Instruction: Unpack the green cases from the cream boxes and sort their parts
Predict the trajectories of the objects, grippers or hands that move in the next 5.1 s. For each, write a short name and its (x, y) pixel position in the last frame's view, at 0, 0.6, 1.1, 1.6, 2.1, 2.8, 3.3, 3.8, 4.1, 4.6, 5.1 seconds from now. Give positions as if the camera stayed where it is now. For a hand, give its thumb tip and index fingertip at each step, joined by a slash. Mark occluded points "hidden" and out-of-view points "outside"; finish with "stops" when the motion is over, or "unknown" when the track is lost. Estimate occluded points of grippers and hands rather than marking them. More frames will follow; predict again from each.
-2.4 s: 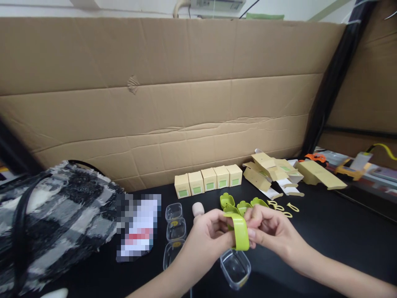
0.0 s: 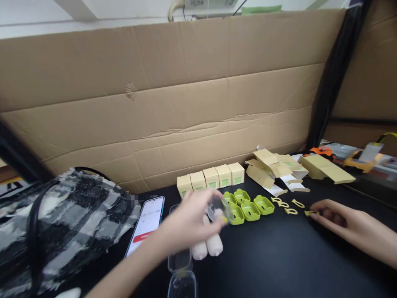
clear plastic cup: (220, 209) (171, 195) (173, 199) stops
cream box with green label: (236, 173) (236, 173) (236, 173) (238, 171) (233, 210) (221, 207) (222, 205) (228, 208) (218, 197) (207, 183) (223, 199)
green plastic case lid: hidden hidden hidden hidden hidden hidden (223, 201) (236, 194) (243, 189) (247, 243) (248, 245)
clear plastic cup: hidden hidden hidden hidden hidden hidden hidden hidden (238, 199) (247, 256) (247, 258)
yellow plastic loop: hidden hidden hidden hidden hidden hidden (225, 203) (243, 190) (253, 181) (248, 234) hidden
left hand: (223, 222)/(225, 204) (173, 197)/(174, 189) (178, 203)/(179, 199) (183, 206)/(186, 193) (222, 217)/(227, 183) (215, 218)/(227, 192) (213, 212)/(224, 202) (219, 218)/(232, 218) (207, 204)/(217, 195) (211, 192)/(193, 174) (223, 193)/(216, 190)

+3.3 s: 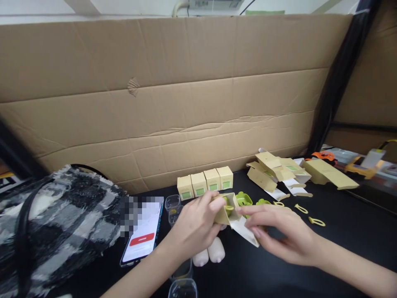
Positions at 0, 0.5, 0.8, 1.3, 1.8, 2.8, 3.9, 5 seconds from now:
cream box with green label: (227, 210) (232, 213) (222, 201) (210, 186) (228, 203) (258, 162) (246, 178) (246, 178)
green plastic case lid: (228, 205) (241, 198) (249, 194) (253, 252) (254, 254) (254, 254) (252, 254) (240, 228)
clear plastic cup: hidden hidden (243, 204) (252, 265) (253, 268) (253, 268) (251, 269) (217, 289)
yellow plastic loop: (229, 208) (247, 194) (259, 185) (253, 241) hidden hidden hidden hidden
left hand: (215, 217)/(228, 206) (222, 223)/(235, 223) (209, 208)/(220, 199) (214, 195)/(195, 177) (227, 197)/(218, 193) (252, 247)/(246, 222) (261, 284)/(248, 239) (256, 239)/(245, 221)
right hand: (255, 231)/(244, 228) (241, 222)/(239, 224) (256, 187)/(255, 193) (256, 247)/(255, 249) (259, 226)/(249, 225) (263, 167)/(265, 157) (255, 243)/(257, 252) (256, 233)/(251, 220)

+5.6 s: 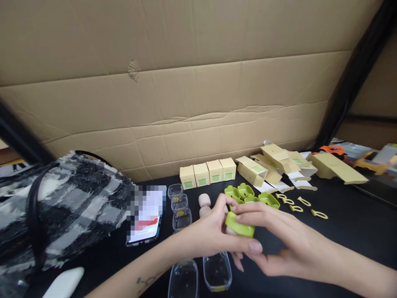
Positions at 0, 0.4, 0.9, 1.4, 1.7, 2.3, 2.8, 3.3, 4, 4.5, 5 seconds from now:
green plastic case lid: (240, 224) (246, 226) (248, 186) (241, 197) (240, 200) (236, 199) (239, 203) (236, 205) (247, 213) (222, 191) (247, 218)
pale pink roller: (232, 232) (239, 236) (206, 191) (196, 198) (195, 202) stops
left hand: (262, 251)/(243, 215) (262, 255)/(247, 197) (210, 205)/(209, 190) (197, 206)/(201, 198) (197, 207)/(200, 200) (248, 207)/(230, 198) (254, 222)/(238, 192) (249, 221)/(236, 195) (245, 234)/(246, 214) (221, 200)/(224, 185) (250, 232)/(243, 207)
right hand: (256, 242)/(236, 224) (262, 248)/(247, 237) (251, 199)/(258, 187) (247, 205)/(251, 192) (246, 209)/(250, 195) (249, 220)/(248, 198) (249, 205)/(254, 209) (253, 204)/(242, 191) (254, 205)/(256, 208) unknown

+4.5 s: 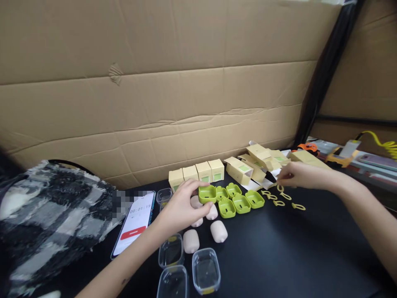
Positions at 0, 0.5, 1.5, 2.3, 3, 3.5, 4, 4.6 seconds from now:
cream box with green label: (216, 171) (216, 171) (216, 171) (226, 172) (215, 202) (214, 197) (189, 174) (210, 191)
green plastic case lid: (208, 194) (230, 218) (230, 226) stops
green plastic case lid: hidden hidden hidden hidden (216, 195) (232, 191) (258, 166) (240, 201)
left hand: (208, 203)/(211, 188) (235, 232)/(228, 207) (211, 201)/(210, 185) (215, 211)/(215, 181) (213, 211)/(217, 199) (210, 208)/(215, 198) (192, 184)/(178, 169) (208, 184)/(219, 184)

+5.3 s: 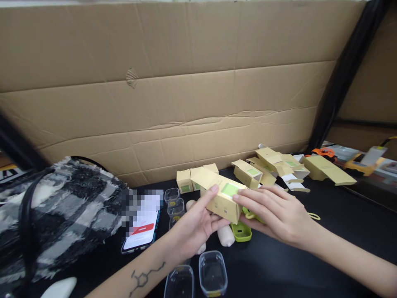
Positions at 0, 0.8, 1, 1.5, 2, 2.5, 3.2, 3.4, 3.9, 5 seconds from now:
cream box with green label: (223, 198) (219, 196) (212, 184) (255, 159) stops
green plastic case lid: (251, 214) (259, 213) (261, 211) (272, 191) (281, 174) (250, 220) (264, 206) (258, 211) (237, 213) (259, 186)
clear plastic cup: hidden hidden hidden hidden hidden (240, 231) (241, 264) stops
white roller: hidden hidden hidden hidden hidden hidden (259, 217) (251, 220) (228, 219) (210, 191)
left hand: (217, 185)/(230, 189) (218, 186)/(217, 183) (205, 175)/(213, 176) (200, 174)/(209, 180) (216, 188)/(218, 188) (259, 252)/(244, 225) outside/(244, 252) (261, 257)/(244, 216) (253, 226)/(239, 211) (217, 198)/(211, 187)
right hand: (244, 213)/(234, 200) (246, 242)/(231, 240) (249, 235)/(240, 232) (266, 170)/(268, 174) (263, 172)/(263, 178) (256, 204)/(254, 218) (268, 186)/(261, 196) (264, 193)/(261, 206) (244, 236)/(243, 211) (254, 198)/(261, 175)

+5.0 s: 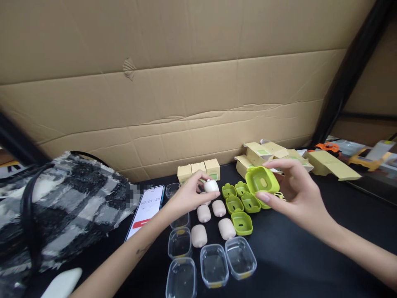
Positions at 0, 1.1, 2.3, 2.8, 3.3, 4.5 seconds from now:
green plastic case lid: (262, 181) (234, 202) (260, 201) (269, 221) (270, 221) (261, 226)
yellow plastic loop: hidden (243, 198) (232, 206) (232, 205) (231, 205) hidden
left hand: (218, 193)/(212, 182) (232, 210)/(230, 199) (228, 208)/(230, 207) (226, 205)/(227, 203) (226, 204)/(228, 204) (238, 215)/(236, 209)
right hand: (257, 193)/(265, 170) (241, 203)/(240, 201) (259, 212)/(263, 203) (279, 234)/(284, 234) (287, 227)/(289, 237) unknown

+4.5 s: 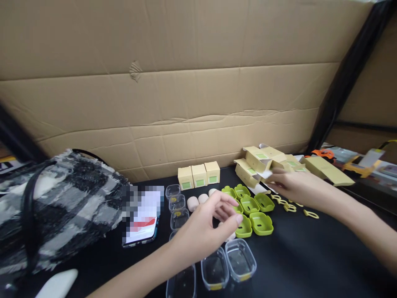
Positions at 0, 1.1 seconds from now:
cream box with green label: (212, 172) (228, 201)
left hand: (239, 215)/(237, 209) (223, 212)/(226, 184)

